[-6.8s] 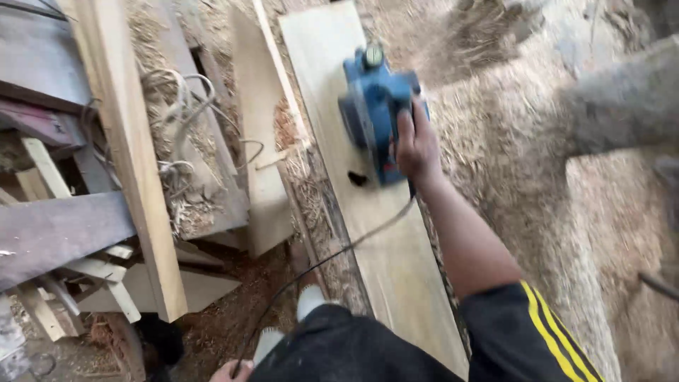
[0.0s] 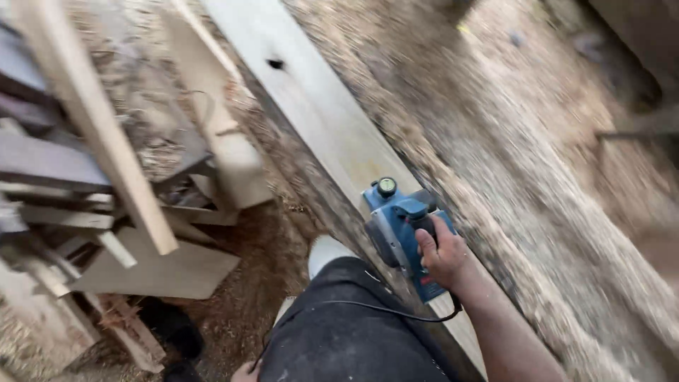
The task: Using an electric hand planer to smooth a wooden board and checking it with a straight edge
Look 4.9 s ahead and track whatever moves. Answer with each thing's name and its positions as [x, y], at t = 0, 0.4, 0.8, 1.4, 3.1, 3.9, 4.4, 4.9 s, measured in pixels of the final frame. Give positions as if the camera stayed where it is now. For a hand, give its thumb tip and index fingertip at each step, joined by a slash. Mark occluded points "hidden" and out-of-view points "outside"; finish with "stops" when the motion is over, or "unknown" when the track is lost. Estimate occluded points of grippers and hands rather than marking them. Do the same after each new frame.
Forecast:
blue electric hand planer: [408, 236] outside outside outside outside outside outside hidden
black power cord: [345, 303] [343, 368] [378, 375] outside outside stops
left hand: [266, 355]/[266, 366] outside outside [463, 357]/[463, 327] unknown
right hand: [418, 232]/[419, 221] [477, 364]/[477, 364] outside outside outside outside outside outside

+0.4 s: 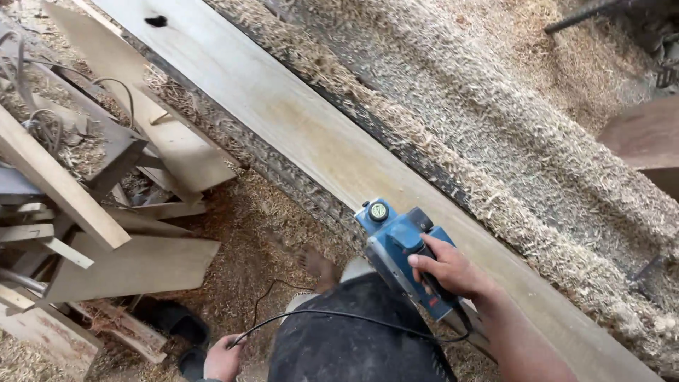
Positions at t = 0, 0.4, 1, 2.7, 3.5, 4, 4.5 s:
blue electric hand planer: [408, 258] [540, 334] outside outside outside outside hidden
black power cord: [334, 314] [370, 314] outside outside stops
left hand: [245, 339]/[245, 339] [322, 339]/[316, 339] [421, 267]/[417, 240] unknown
right hand: [409, 260]/[412, 261] [521, 335]/[505, 304] outside outside outside outside [623, 362]/[643, 374]

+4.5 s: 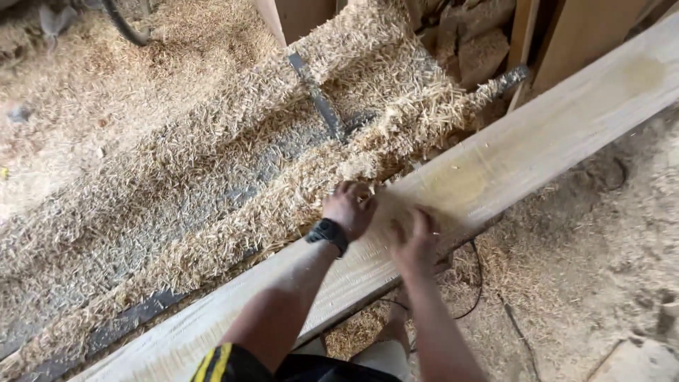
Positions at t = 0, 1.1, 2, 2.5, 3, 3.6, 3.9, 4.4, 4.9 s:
long dark straight edge: [143, 314] [263, 227] [249, 264] [210, 286] [128, 341] outside outside outside outside
left hand: [376, 204]/[368, 195] [251, 251]/[236, 235] [172, 309]/[176, 294] [166, 318]/[153, 318] [207, 309]/[206, 299] outside outside outside outside
right hand: [390, 220]/[407, 207] [379, 213]/[395, 201] [382, 215]/[396, 204] [379, 218]/[393, 205] [293, 278]/[318, 241] [183, 341]/[222, 281] [153, 357]/[165, 308] unknown

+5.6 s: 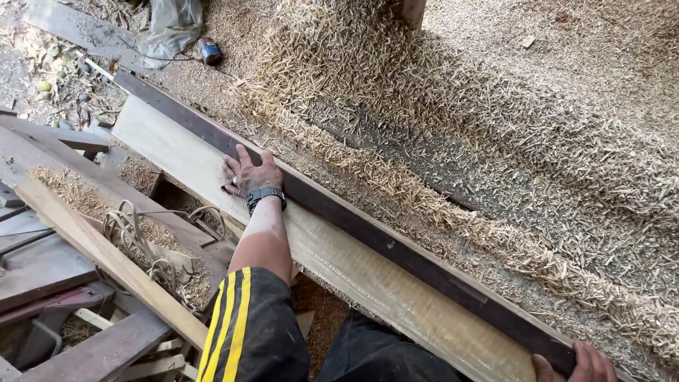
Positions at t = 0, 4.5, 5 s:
long dark straight edge: [424, 268] [520, 324] [516, 323]

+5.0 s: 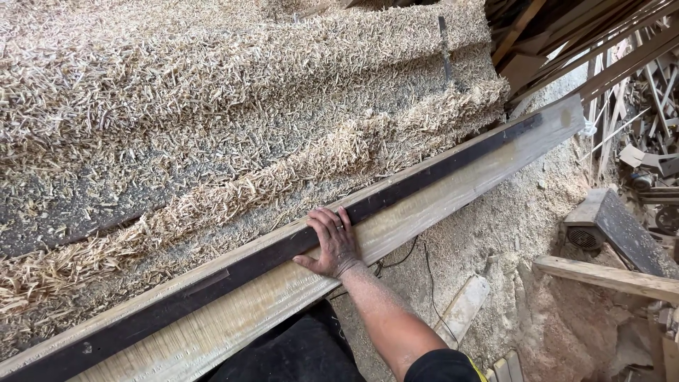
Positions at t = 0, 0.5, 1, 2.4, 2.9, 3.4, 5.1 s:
long dark straight edge: [265, 260] [256, 264] [180, 307] [139, 331] [140, 332] [139, 333] outside
right hand: [291, 260]/[307, 223] [289, 259]/[306, 223] [298, 258]/[313, 226] [300, 261]/[315, 224] [299, 262]/[314, 225] [299, 264]/[312, 226] outside

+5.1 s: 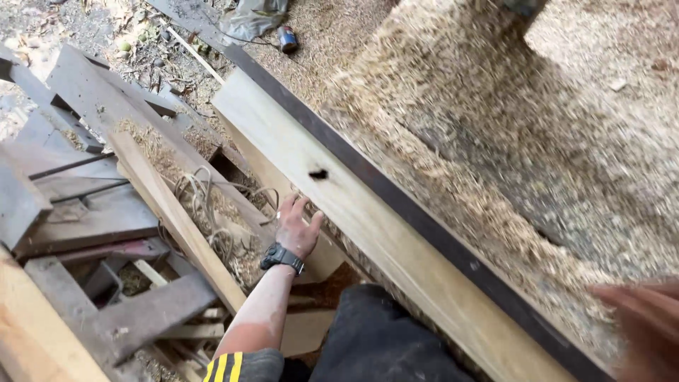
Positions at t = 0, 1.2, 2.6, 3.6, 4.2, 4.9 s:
long dark straight edge: [456, 253] [340, 149] [372, 183] [447, 251] [444, 252] [440, 257]
left hand: [321, 215]/[309, 200] [315, 133]/[288, 103] [315, 143]/[292, 107] [317, 130]/[285, 97] [369, 202]/[373, 182] [395, 250]/[404, 231]
right hand: [622, 312]/[596, 292] [302, 102]/[306, 101] [306, 109]/[311, 108] [547, 328]/[535, 314] [500, 284]/[497, 278] [389, 194]/[396, 196]

